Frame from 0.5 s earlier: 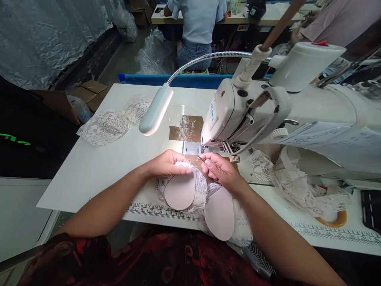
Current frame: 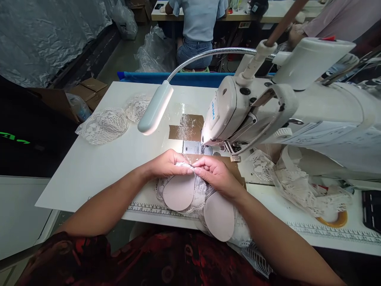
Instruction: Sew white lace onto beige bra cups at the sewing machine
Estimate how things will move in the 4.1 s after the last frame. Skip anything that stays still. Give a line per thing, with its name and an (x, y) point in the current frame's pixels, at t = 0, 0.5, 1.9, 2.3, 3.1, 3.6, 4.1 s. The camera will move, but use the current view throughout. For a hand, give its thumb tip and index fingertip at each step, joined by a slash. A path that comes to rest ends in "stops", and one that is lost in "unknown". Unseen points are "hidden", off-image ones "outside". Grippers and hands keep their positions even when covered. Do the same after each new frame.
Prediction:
metal thread snips: (189, 162) (191, 162) (207, 167) (207, 170) (205, 169) (234, 174) (228, 183)
beige bra cup with white lace: (179, 191) (179, 194) (189, 164) (188, 161) (187, 154) (184, 149) (179, 155)
left hand: (193, 173)/(187, 176) (196, 177)/(183, 178) (196, 166)/(200, 154) (194, 163)/(203, 157) (195, 160)/(201, 155) (195, 157)/(200, 147) (189, 161)/(189, 155)
right hand: (194, 169)/(192, 168) (193, 167)/(195, 169) (211, 168)/(204, 164) (210, 170)/(204, 167) (209, 170)/(202, 161) (222, 183)/(223, 175) (220, 183)/(220, 184)

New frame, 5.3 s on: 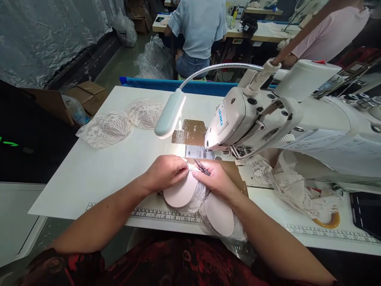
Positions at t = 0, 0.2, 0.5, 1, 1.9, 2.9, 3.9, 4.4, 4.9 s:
metal thread snips: (202, 168) (205, 158) (205, 161) (206, 163) (221, 182) (252, 183) (316, 267) (266, 211) hidden
beige bra cup with white lace: (183, 189) (184, 188) (186, 188) (189, 181) (179, 183) hidden hidden hidden hidden
beige bra cup with white lace: (221, 214) (221, 214) (221, 214) (221, 214) (209, 207) hidden hidden hidden hidden
beige bra cup with white lace: hidden hidden hidden hidden hidden hidden (247, 249) outside (125, 242)
beige bra cup with white lace: hidden hidden hidden hidden hidden hidden hidden (244, 233) (296, 208)
left hand: (188, 169)/(183, 175) (186, 167)/(180, 175) (188, 170)/(184, 177) (187, 169)/(185, 176) (181, 176)/(180, 176) (133, 152)/(134, 139) (275, 209)/(268, 208) (202, 228)/(195, 245) (115, 193)/(106, 196)
right hand: (192, 171)/(193, 175) (198, 161)/(195, 171) (193, 170)/(198, 171) (197, 167)/(202, 171) (211, 183)/(213, 189) (244, 182)/(239, 174) (271, 250)/(262, 243) (268, 212)/(252, 197) (295, 186)/(291, 171)

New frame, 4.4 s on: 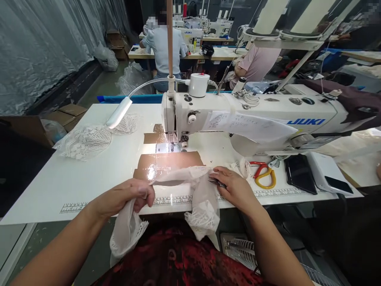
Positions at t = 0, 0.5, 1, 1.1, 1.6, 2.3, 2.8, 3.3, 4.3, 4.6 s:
metal thread snips: (217, 183) hidden hidden hidden hidden (184, 177) (182, 169) stops
beige bra cup with white lace: (127, 230) (91, 213) (114, 196) (115, 203) (112, 210) (124, 208) (164, 217) (225, 175) (165, 184) (159, 214)
beige bra cup with white lace: hidden hidden (124, 161) (131, 164) (129, 166) (139, 158) (155, 161) (98, 172) (105, 166) (105, 166)
beige bra cup with white lace: (204, 205) (238, 176) (242, 171) stops
left hand: (149, 190)/(148, 207) (81, 175)/(75, 179) (133, 174)/(140, 163) (137, 181)/(147, 168) (134, 188)/(140, 177) (142, 188)/(150, 171) (152, 169)/(157, 170) (126, 190)/(129, 163) (145, 191)/(150, 191) (149, 221)/(156, 173)
right hand: (221, 184)/(209, 176) (234, 159)/(233, 150) (190, 163)/(185, 157) (166, 175)/(161, 173) (137, 183)/(132, 179) (174, 177)/(173, 170) (168, 212)/(161, 205) (194, 201)/(186, 196) (180, 182)/(182, 184) (155, 217)/(155, 219)

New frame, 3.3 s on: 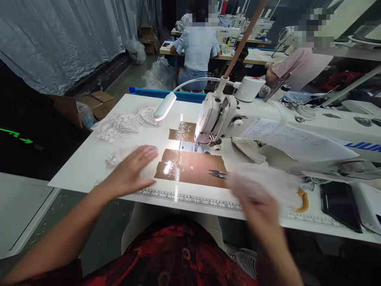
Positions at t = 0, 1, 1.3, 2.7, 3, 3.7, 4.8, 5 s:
beige bra cup with white lace: (262, 187) (195, 182) (189, 210) (186, 192) (190, 179) (178, 194) (180, 197) (185, 185)
left hand: (154, 179)/(160, 155) (172, 184)/(175, 185) (181, 214)/(186, 169) (180, 166)/(176, 182) (180, 179)/(193, 179) (179, 192)/(179, 186) (183, 179)/(180, 188) (149, 164)/(184, 173)
right hand: (222, 205)/(212, 198) (214, 184)/(219, 186) (185, 212)/(183, 213) (199, 186)/(197, 189) (196, 179)/(195, 184) (182, 191)/(182, 194) (187, 187)/(191, 191) (210, 170)/(209, 173)

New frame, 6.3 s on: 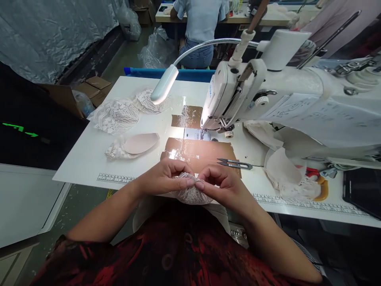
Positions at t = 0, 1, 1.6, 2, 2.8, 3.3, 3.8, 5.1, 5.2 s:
beige bra cup with white lace: (192, 190) (188, 134) (190, 138) (191, 133) (186, 133) (149, 147) (149, 147) (128, 150) (115, 150)
beige bra cup with white lace: (136, 145) (136, 145) (136, 145) (136, 145) (136, 145) (138, 130) (161, 182) (286, 184) (299, 185)
left hand: (194, 183)/(193, 184) (206, 153)/(202, 158) (203, 146)/(205, 143) (202, 140)/(206, 140) (197, 142)/(199, 131) (139, 145)/(134, 134) (145, 166)/(158, 164) (145, 161)/(143, 150) (149, 169)/(143, 149)
right hand: (196, 184)/(200, 188) (210, 146)/(201, 147) (210, 149)/(201, 147) (211, 146)/(202, 143) (211, 148)/(203, 144) (209, 148)/(202, 144) (182, 174)/(172, 159) unknown

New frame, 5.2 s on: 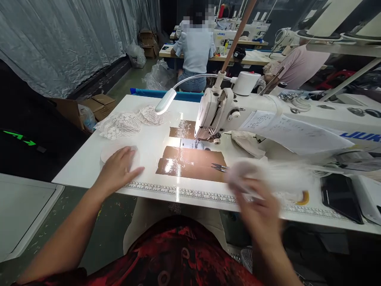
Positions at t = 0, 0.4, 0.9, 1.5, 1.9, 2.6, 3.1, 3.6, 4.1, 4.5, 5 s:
beige bra cup with white lace: (271, 178) (182, 183) (193, 200) (187, 185) (182, 183) (184, 191) (186, 187) (188, 185) (190, 183) (191, 183) (168, 134)
left hand: (148, 171)/(143, 153) (153, 176)/(159, 172) (177, 191)/(181, 166) (171, 174)/(177, 173) (163, 160)/(182, 163) (180, 190)/(181, 175) (186, 176)/(186, 178) (190, 172)/(189, 175) (193, 169)/(191, 173) (198, 166)/(192, 173) (174, 137)/(170, 143)
right hand: (201, 191)/(197, 188) (203, 186)/(202, 186) (192, 195)/(185, 192) (199, 173)/(199, 171) (202, 172)/(199, 176) (186, 181)/(187, 181) (189, 172)/(192, 177) (192, 168)/(192, 172) (195, 166)/(195, 171) (197, 165)/(198, 169) (210, 154)/(206, 156)

